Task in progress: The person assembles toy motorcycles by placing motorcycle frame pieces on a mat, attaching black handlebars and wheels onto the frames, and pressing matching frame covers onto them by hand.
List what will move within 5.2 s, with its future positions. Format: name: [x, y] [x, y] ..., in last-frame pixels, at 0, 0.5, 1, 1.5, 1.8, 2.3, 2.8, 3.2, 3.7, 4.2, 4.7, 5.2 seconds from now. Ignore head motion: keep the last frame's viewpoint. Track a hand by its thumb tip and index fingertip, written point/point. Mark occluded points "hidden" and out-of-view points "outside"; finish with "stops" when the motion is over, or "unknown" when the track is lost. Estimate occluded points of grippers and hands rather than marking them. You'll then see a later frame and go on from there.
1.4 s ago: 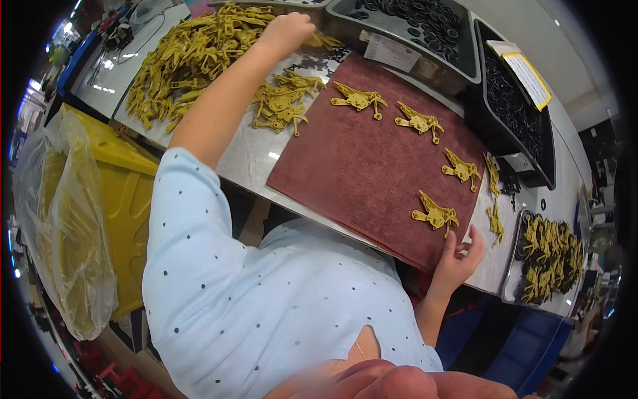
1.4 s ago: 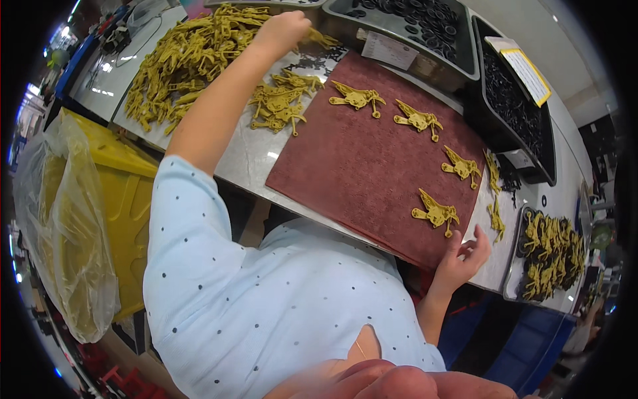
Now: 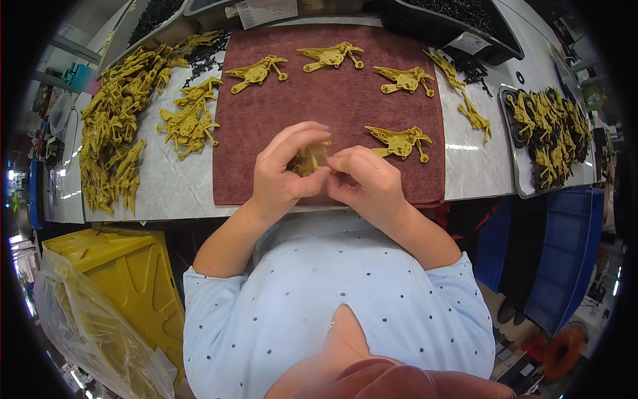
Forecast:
yellow motorcycle frame piece: [311, 158] [311, 155] [310, 140] [321, 148] stops
yellow motorcycle frame piece: [202, 40] [202, 40] [202, 40] [211, 36] [187, 32] [282, 122] [215, 163] [236, 140] [237, 137] stops
yellow motorcycle frame cover: hidden hidden hidden hidden [193, 34] [295, 119] [319, 136] [489, 111] [475, 122] stops
left hand: [328, 170]/[323, 137] [299, 156]/[293, 122] [213, 94]/[213, 74] [206, 43]/[215, 36] [183, 29]/[186, 21] [280, 144]/[281, 124] [192, 159]/[196, 148] [221, 150]/[222, 145] [213, 149]/[216, 142] [206, 150]/[206, 142] [219, 124]/[200, 105] [250, 131]/[249, 107]
right hand: [328, 179]/[332, 164] [330, 172]/[339, 165] [337, 165]/[340, 151] [352, 163]/[356, 145] [346, 152]/[349, 130] [296, 154]/[294, 126] [321, 152]/[326, 139] [488, 129]/[494, 123] [484, 159]/[479, 141] [533, 311]/[526, 293] [548, 288]/[543, 293] [570, 298]/[571, 298]

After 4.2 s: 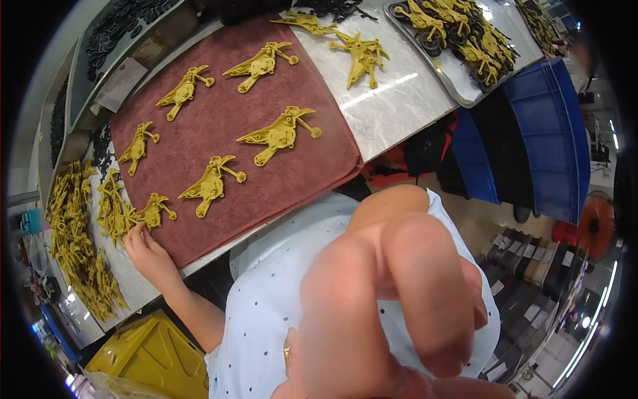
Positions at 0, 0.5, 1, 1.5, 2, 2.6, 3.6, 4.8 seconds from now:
left hand: [143, 232]/[140, 225] [133, 212]/[111, 207] [148, 210]/[135, 192] [228, 306]/[223, 292] [248, 304]/[244, 293] [249, 307]/[247, 293] [168, 280]/[165, 255] [197, 337]/[189, 341]
right hand: [478, 329]/[427, 334] [521, 257]/[467, 331] [568, 254]/[553, 309] [518, 378]/outside outside outside outside [344, 200]/[349, 173]

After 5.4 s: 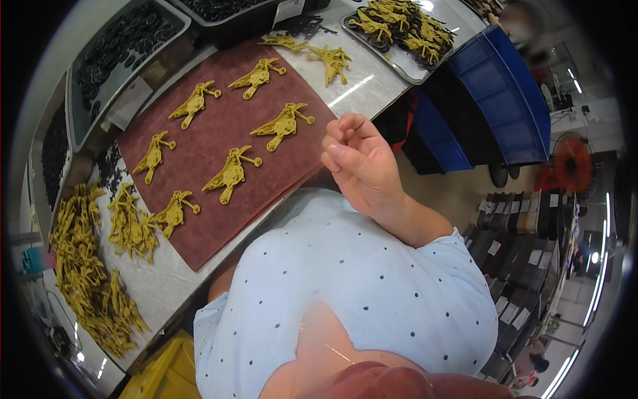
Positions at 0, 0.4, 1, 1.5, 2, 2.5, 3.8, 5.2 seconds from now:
black toy handlebar: hidden hidden hidden [324, 31] [275, 37] [259, 56] stops
black toy handlebar: hidden hidden hidden hidden hidden hidden [310, 35] [273, 87]
left hand: [206, 297]/[198, 299] [196, 279]/[189, 281] [215, 267]/[211, 270] [233, 156]/[231, 149] [265, 92]/[265, 82] [266, 95]/[265, 78] [274, 98]/[272, 85] [289, 139]/[289, 131]
right hand: [338, 152]/[344, 123] [362, 142]/[367, 129] [366, 56]/[360, 66] [326, 40]/[332, 36] [292, 43]/[283, 39] [271, 59]/[264, 58] [322, 41]/[315, 36] [297, 91]/[286, 89]

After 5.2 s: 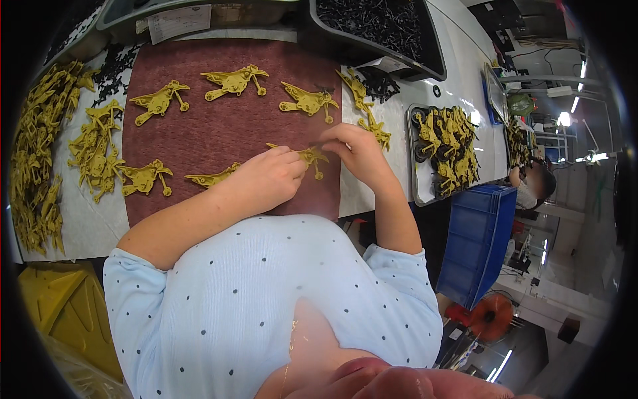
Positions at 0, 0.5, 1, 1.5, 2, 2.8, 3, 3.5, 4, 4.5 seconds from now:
black toy handlebar: hidden hidden hidden [371, 89] [381, 91] [302, 67] [263, 64] [259, 60] [270, 62] [256, 70]
left hand: [290, 184]/[295, 175] [288, 187]/[290, 182] [288, 190]/[288, 188] [283, 180]/[290, 168] [235, 128]/[237, 86] [244, 133]/[246, 93] [247, 132]/[250, 91] [251, 129]/[255, 91] [253, 126]/[253, 92] [251, 132]/[255, 100]
right hand: [329, 145]/[322, 135] [322, 145]/[321, 140] [323, 146]/[323, 141] [374, 89]/[374, 86] [380, 93]/[385, 96] [306, 67]/[298, 56] [271, 59]/[267, 50] [271, 61]/[267, 53] [270, 55]/[269, 46] [266, 69]/[258, 57]

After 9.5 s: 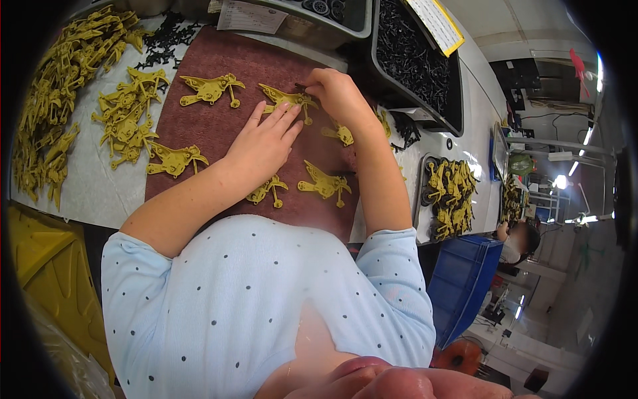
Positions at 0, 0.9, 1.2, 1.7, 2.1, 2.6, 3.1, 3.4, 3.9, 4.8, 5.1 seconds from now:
black toy handlebar: hidden hidden [398, 148] [391, 141] [386, 132] [366, 122] [238, 68] [233, 67] [231, 75] [228, 71] hidden
left hand: [287, 148]/[298, 122] [283, 146]/[297, 122] [280, 143]/[296, 121] [282, 146]/[298, 128] [285, 157]/[302, 143] [276, 154]/[291, 133] [243, 139]/[233, 89] [248, 142]/[234, 98] [246, 143]/[234, 99] stops
right hand: [314, 89]/[312, 83] [369, 106]/[364, 94] [406, 153]/[403, 147] [391, 147]/[394, 141] [387, 137]/[388, 130] [374, 128]/[371, 120] [248, 75]/[248, 62] [245, 66]/[245, 62] [241, 74]/[238, 69] [251, 66]/[235, 62] [238, 74]/[229, 71]

